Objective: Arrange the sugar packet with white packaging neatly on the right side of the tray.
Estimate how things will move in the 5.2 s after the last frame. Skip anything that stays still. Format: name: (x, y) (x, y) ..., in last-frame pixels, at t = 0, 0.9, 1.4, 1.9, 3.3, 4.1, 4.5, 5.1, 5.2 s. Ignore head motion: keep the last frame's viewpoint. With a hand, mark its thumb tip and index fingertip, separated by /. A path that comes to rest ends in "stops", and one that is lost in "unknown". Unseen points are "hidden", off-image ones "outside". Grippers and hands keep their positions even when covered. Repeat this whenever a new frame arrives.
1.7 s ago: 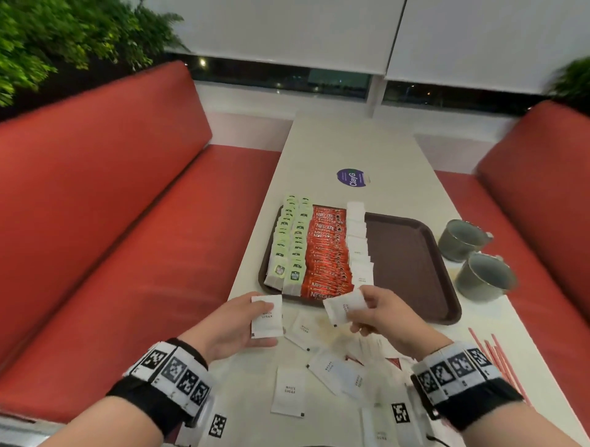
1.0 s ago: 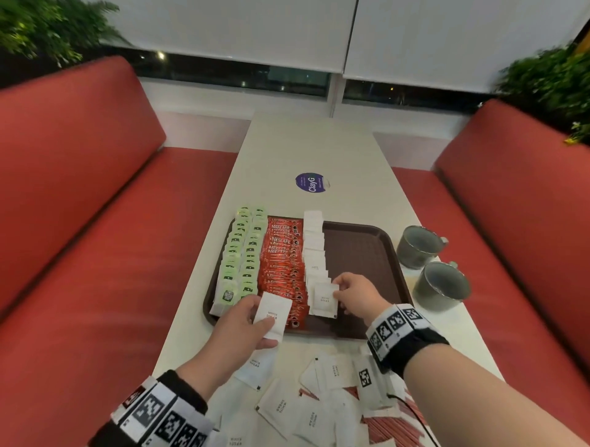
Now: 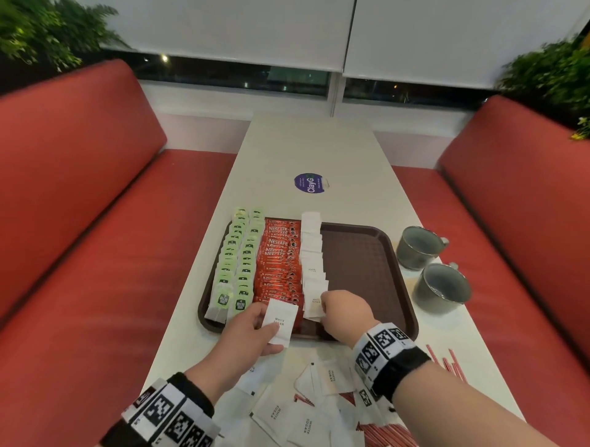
white sugar packet: (279, 322) (318, 304) (317, 319) stops
small stack of white sugar packets: outside outside outside outside (185, 402) (185, 375) (255, 391) (267, 382) (270, 382)
white sugar packet: (274, 411) (274, 411) (274, 411) (274, 411) hidden (237, 384) hidden hidden hidden
left hand: (277, 325)/(280, 310) (279, 310)/(278, 304) (188, 375)/(188, 369) (241, 446)/(229, 392) (203, 367)/(225, 391) (210, 357)/(215, 366) (271, 398)/(278, 392) (288, 377)/(288, 379) (291, 375)/(288, 377)
right hand: (327, 312)/(326, 312) (321, 301)/(328, 303) (323, 304)/(333, 293) (334, 382)/(334, 378) (209, 382)/(215, 367) (247, 372)/(244, 374) (291, 372)/(285, 370) (343, 378)/(337, 354) (345, 372)/(336, 366)

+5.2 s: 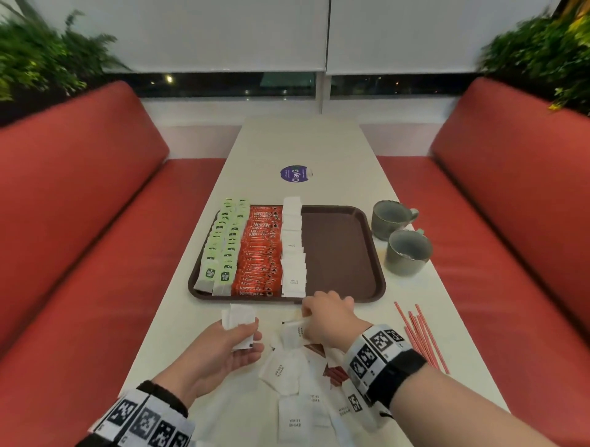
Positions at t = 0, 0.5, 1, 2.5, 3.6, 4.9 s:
small stack of white sugar packets: (240, 325) (258, 300) (263, 313) (262, 256) (230, 258) (251, 248)
white sugar packet: (294, 333) (294, 325) (291, 284) (284, 273) (309, 208) hidden
left hand: (259, 322)/(260, 326) (279, 307)/(274, 299) (276, 320)/(284, 312) (282, 270)/(281, 248) (236, 263)/(239, 253) (250, 246)/(263, 249)
right hand: (313, 324)/(305, 319) (302, 309)/(298, 312) (299, 281)/(299, 282) (293, 276)/(294, 273) (319, 207)/(317, 202) (316, 204)/(318, 206)

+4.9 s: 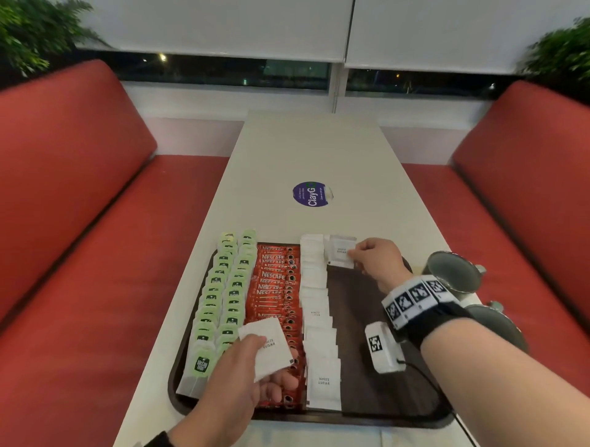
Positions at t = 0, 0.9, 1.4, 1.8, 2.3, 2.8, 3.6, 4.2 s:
small stack of white sugar packets: (266, 347) (283, 325) (296, 323) (282, 328) (278, 331) (291, 332) (283, 326) (285, 322)
white sugar packet: hidden hidden (324, 319) (350, 257) (336, 262) (338, 264) hidden hidden
white sugar packet: hidden hidden hidden hidden hidden (304, 341) (346, 268) hidden
left hand: (264, 335)/(281, 338) (286, 321)/(293, 313) (314, 313)/(323, 306) (284, 322)/(298, 319) (284, 326)/(292, 320) (304, 323)/(313, 318) (289, 323)/(296, 309) (291, 323)/(296, 304)
right hand: (349, 253)/(354, 258) (310, 295)/(311, 303) (333, 320)/(338, 324) (361, 262)/(362, 266) (347, 266)/(348, 266) (306, 325)/(311, 326) (361, 266)/(358, 270) (317, 286)/(318, 290)

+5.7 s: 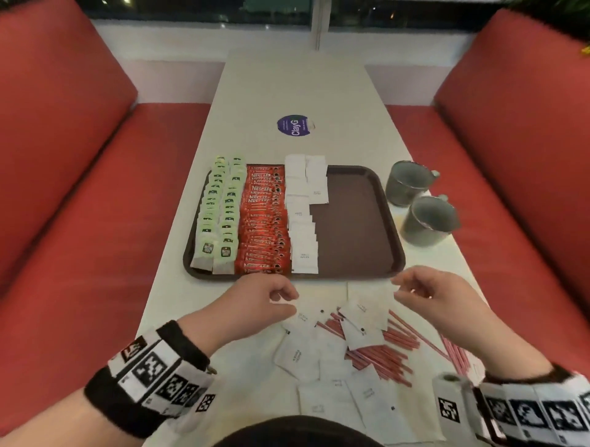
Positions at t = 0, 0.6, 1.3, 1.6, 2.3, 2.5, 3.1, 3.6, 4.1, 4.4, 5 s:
white sugar packet: (297, 356) (301, 353) (292, 305) (298, 274) (258, 242) (264, 236) (323, 188) (319, 207) stops
white sugar packet: (368, 392) (369, 395) (377, 328) (365, 272) (319, 198) (318, 197) hidden hidden hidden hidden hidden
white sugar packet: hidden hidden hidden hidden hidden hidden hidden (298, 315) (304, 313) (301, 312) (269, 293)
white sugar packet: hidden hidden hidden hidden hidden hidden hidden (326, 339) (331, 342) (326, 332) (337, 303)
left hand: (296, 302)/(300, 293) (304, 362)/(313, 326) (295, 298)/(304, 284) (299, 273)/(313, 257) (259, 243)/(269, 229) (266, 235)/(273, 221) (279, 216)/(275, 208) (255, 255)/(257, 251) (303, 316)/(294, 298) (300, 319)/(294, 289) (268, 285)/(272, 271)
right hand: (391, 291)/(388, 284) (366, 414)/(354, 357) (380, 335)/(379, 324) (367, 270)/(364, 266) (327, 196)/(328, 190) (325, 179)/(328, 180) (332, 185)/(333, 187) (330, 192)/(331, 197) (322, 346)/(334, 322) (320, 342)/(327, 318) (342, 292)/(351, 299)

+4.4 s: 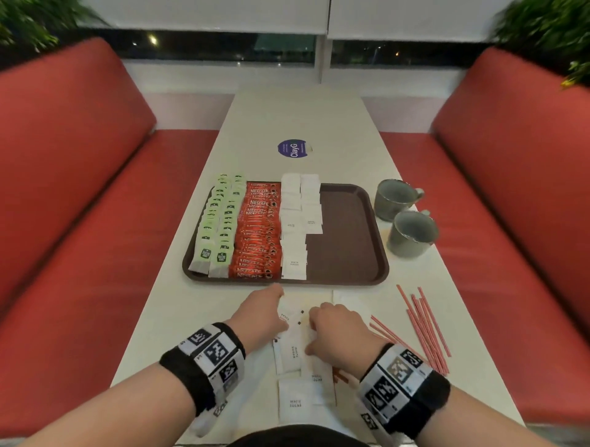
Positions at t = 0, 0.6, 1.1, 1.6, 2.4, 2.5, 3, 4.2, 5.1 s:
white sugar packet: (287, 314) (256, 292) (260, 276) (251, 265) (263, 248) (272, 251) (303, 231) (317, 244) (317, 244)
white sugar packet: (308, 332) (317, 302) (333, 259) (316, 227) hidden hidden hidden hidden hidden
white sugar packet: hidden hidden hidden hidden hidden hidden hidden (306, 339) (321, 280)
white sugar packet: hidden hidden hidden hidden hidden hidden hidden (347, 312) (362, 290)
left hand: (286, 322)/(283, 294) (256, 286)/(260, 274) (258, 278)/(261, 261) (248, 268)/(249, 251) (261, 249)/(263, 234) (274, 246)/(276, 239) (276, 250)/(286, 235) (322, 340)/(318, 316) (320, 292)/(322, 282)
right hand: (303, 343)/(312, 322) (324, 294)/(332, 301) (341, 262)/(342, 249) (319, 223)/(315, 217) (280, 222)/(283, 219) (271, 237)/(274, 232) (308, 234)/(312, 235) (366, 310)/(368, 297) (367, 295)/(359, 291)

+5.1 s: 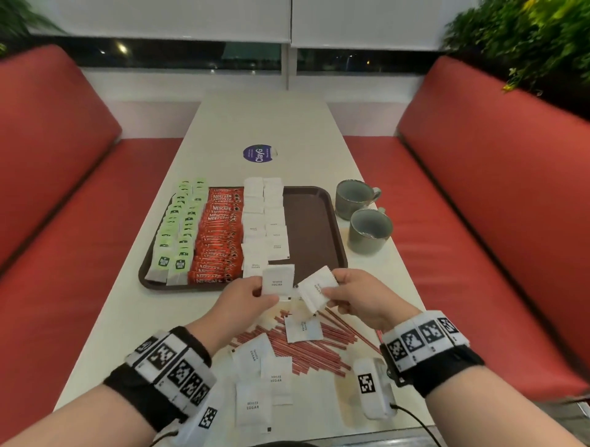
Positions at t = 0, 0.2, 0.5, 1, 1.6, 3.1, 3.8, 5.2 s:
white sugar packet: (277, 281) (259, 283) (227, 274) (230, 267) (280, 247) (277, 266) (277, 266) hidden
white sugar packet: (318, 288) (311, 283) (293, 257) (280, 258) hidden hidden hidden hidden
white sugar packet: (303, 328) (303, 328) (303, 328) (303, 328) (303, 328) (302, 328) (241, 309) (257, 268)
white sugar packet: hidden hidden (302, 298) (302, 298) (302, 298) (302, 297) (305, 303) (281, 267)
left hand: (277, 293)/(280, 283) (259, 299)/(262, 285) (226, 290)/(223, 278) (227, 282)/(222, 269) (252, 270)/(244, 257) (299, 337)/(297, 302) (235, 308)/(235, 304) (240, 268)/(246, 260)
right hand: (323, 293)/(315, 290) (317, 288)/(310, 282) (300, 251)/(298, 253) (283, 248)/(283, 243) (288, 244)/(291, 250) (302, 305)/(318, 303) (304, 313)/(321, 309) (294, 272)/(296, 275)

